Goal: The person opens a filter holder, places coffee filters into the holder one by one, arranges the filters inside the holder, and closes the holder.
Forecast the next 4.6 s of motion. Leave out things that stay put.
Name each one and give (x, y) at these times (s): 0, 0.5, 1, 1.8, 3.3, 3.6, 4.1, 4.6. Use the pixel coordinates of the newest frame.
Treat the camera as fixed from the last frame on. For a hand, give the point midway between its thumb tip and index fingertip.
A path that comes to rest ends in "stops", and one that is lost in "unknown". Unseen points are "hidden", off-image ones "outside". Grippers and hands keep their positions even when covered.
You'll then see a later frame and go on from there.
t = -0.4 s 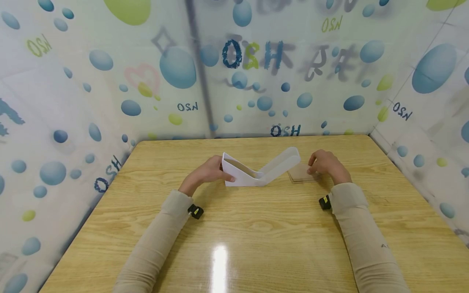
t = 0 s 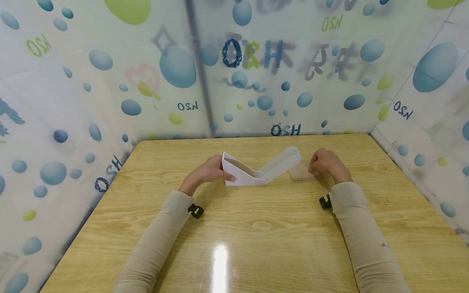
brown paper coffee filter: (300, 172) (302, 170) (302, 169) (304, 162) (296, 129) (293, 129) (286, 128) (279, 131)
right hand: (307, 168) (307, 165) (308, 163) (309, 154) (306, 131) (303, 130) (297, 130) (290, 133)

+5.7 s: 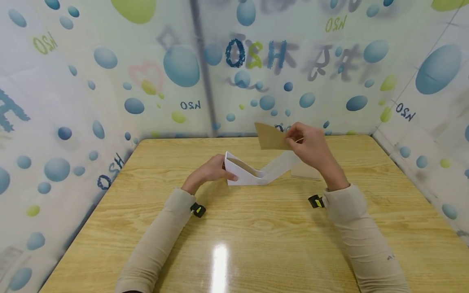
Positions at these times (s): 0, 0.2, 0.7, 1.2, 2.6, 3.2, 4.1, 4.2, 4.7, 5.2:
brown paper coffee filter: (270, 138) (265, 141) (254, 150) (248, 154) (244, 161) stops
right hand: (282, 138) (277, 141) (265, 150) (259, 154) (251, 162) (249, 166) stops

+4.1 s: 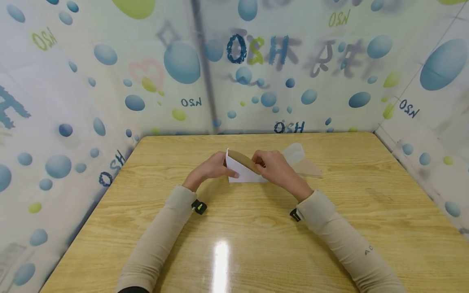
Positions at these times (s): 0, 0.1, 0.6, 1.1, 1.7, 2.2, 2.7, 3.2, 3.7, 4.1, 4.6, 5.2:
right hand: (249, 165) (249, 165) (250, 166) (250, 167) (249, 167) (249, 167) (250, 162) (254, 154) (275, 137) (291, 129) (299, 135) (301, 157)

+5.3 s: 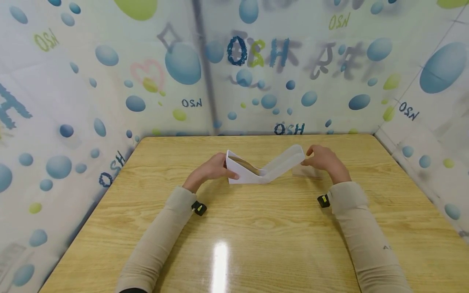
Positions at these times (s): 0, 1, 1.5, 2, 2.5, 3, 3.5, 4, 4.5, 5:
brown paper coffee filter: (306, 169) (303, 171) (302, 172) (302, 172) (304, 169) (305, 167) (307, 158) (307, 144) (306, 134) (301, 127)
right hand: (302, 159) (304, 165) (306, 168) (307, 166) (307, 161) (307, 156) (310, 150) (313, 141) (315, 131) (312, 124)

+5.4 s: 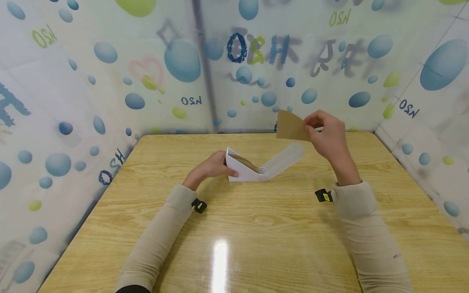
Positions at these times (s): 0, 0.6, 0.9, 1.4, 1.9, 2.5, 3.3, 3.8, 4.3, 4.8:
brown paper coffee filter: (291, 127) (275, 134) (267, 138) (257, 145) (252, 150) (253, 149) (248, 153) (247, 157) (246, 159) (244, 159)
right hand: (300, 124) (285, 131) (277, 135) (266, 143) (261, 147) (262, 148) (256, 152) (253, 155) (251, 159) (250, 162)

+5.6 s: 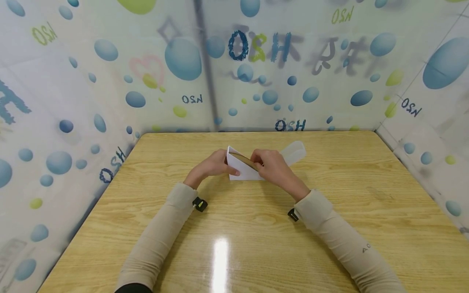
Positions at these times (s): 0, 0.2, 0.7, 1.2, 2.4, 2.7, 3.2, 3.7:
right hand: (248, 164) (248, 164) (248, 165) (248, 165) (248, 162) (252, 157) (270, 142) (282, 139)

